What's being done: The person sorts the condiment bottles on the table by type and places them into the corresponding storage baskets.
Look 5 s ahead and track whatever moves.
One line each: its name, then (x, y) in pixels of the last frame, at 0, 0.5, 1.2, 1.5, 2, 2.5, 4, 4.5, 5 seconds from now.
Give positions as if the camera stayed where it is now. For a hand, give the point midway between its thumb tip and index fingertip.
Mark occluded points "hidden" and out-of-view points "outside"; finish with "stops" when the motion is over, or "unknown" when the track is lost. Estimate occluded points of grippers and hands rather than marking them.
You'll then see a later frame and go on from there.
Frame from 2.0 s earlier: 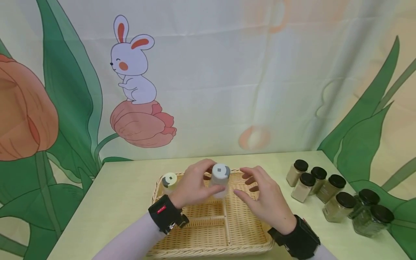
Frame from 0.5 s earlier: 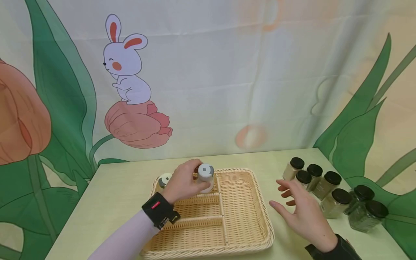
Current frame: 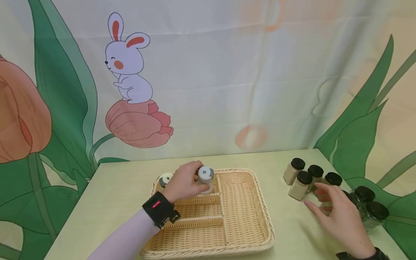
white shaker bottle with grey-blue lid: (205, 180) (206, 180) (205, 182) (205, 182) (205, 183) (204, 185) (200, 187) (201, 181) (201, 181)
black-lidded jar of green herbs: (374, 215) (374, 215) (374, 215) (374, 215) (369, 219) (368, 219) (368, 219) (368, 220) (346, 213)
right hand: (305, 191) (338, 197) (376, 205) (373, 205) (370, 205) (369, 205) (370, 207) (368, 205) (341, 199)

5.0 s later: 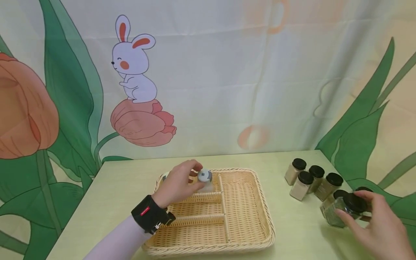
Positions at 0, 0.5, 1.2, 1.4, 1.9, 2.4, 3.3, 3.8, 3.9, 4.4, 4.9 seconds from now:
black-lidded jar of green herbs: (344, 210) (305, 190) (257, 182) (246, 186) (230, 188) (228, 189) (221, 191) (215, 189) (213, 188) (201, 186) (189, 187)
left hand: (203, 176) (206, 180) (223, 187) (229, 189) (231, 188) (228, 188) (225, 189) (219, 188) (217, 188) (205, 185) (194, 185)
right hand: (342, 199) (302, 181) (255, 174) (244, 177) (227, 182) (224, 183) (221, 187) (221, 189) (222, 189) (229, 186) (244, 187)

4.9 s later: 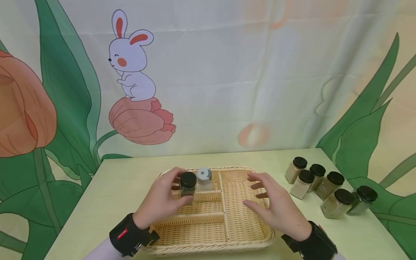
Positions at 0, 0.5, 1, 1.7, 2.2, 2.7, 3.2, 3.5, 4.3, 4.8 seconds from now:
black-lidded jar of green herbs: (188, 186) (176, 189) (166, 195) (162, 200) stops
left hand: (193, 184) (182, 186) (173, 192) (167, 196) (168, 198) stops
right hand: (244, 186) (263, 189) (288, 194) (348, 190) (368, 186) (367, 181) (360, 182) (357, 182) (354, 186) (354, 186)

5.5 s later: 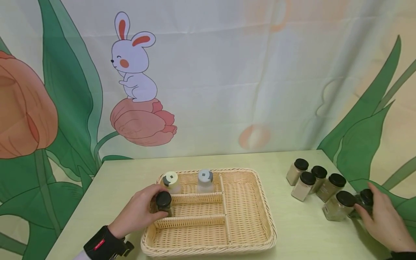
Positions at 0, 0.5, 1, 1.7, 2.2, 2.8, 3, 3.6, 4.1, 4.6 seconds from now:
black-lidded jar of green herbs: (361, 202) (363, 202) (371, 204) (373, 201) (372, 191) (339, 181) (322, 179) (283, 179) (259, 184) (241, 189)
left hand: (170, 202) (170, 201) (171, 201) (171, 200) (171, 198) (176, 196) (177, 196) (188, 194) (206, 192) (222, 192)
right hand: (357, 189) (360, 187) (369, 186) (370, 182) (369, 172) (334, 167) (317, 166) (278, 169) (254, 174) (235, 180)

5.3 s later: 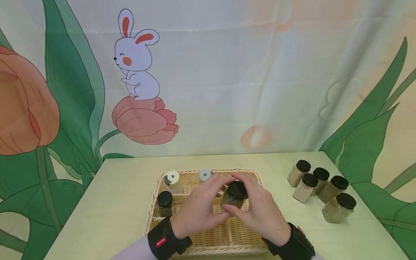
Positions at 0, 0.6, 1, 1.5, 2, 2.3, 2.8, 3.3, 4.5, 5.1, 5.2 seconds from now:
black-lidded jar of green herbs: (233, 196) (235, 198) (235, 198) (234, 199) (233, 200) (232, 199) (229, 197) (222, 195) (211, 197) (211, 200) (211, 200)
left hand: (234, 192) (237, 194) (238, 196) (238, 196) (237, 197) (236, 196) (234, 194) (227, 190) (216, 193) (215, 197) (215, 197)
right hand: (226, 187) (227, 189) (227, 190) (227, 190) (227, 190) (226, 190) (228, 191) (243, 188) (289, 174) (298, 174) (298, 175)

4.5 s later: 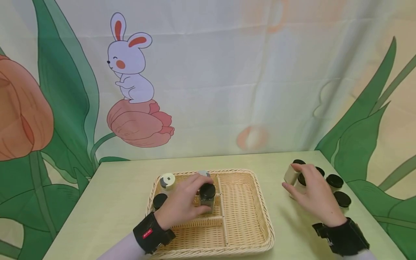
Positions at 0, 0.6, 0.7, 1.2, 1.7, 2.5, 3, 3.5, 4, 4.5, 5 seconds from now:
right hand: (284, 173) (293, 174) (294, 174) (294, 177) (297, 177) (297, 177) (296, 178) (296, 177) (295, 177) (293, 177) (290, 175)

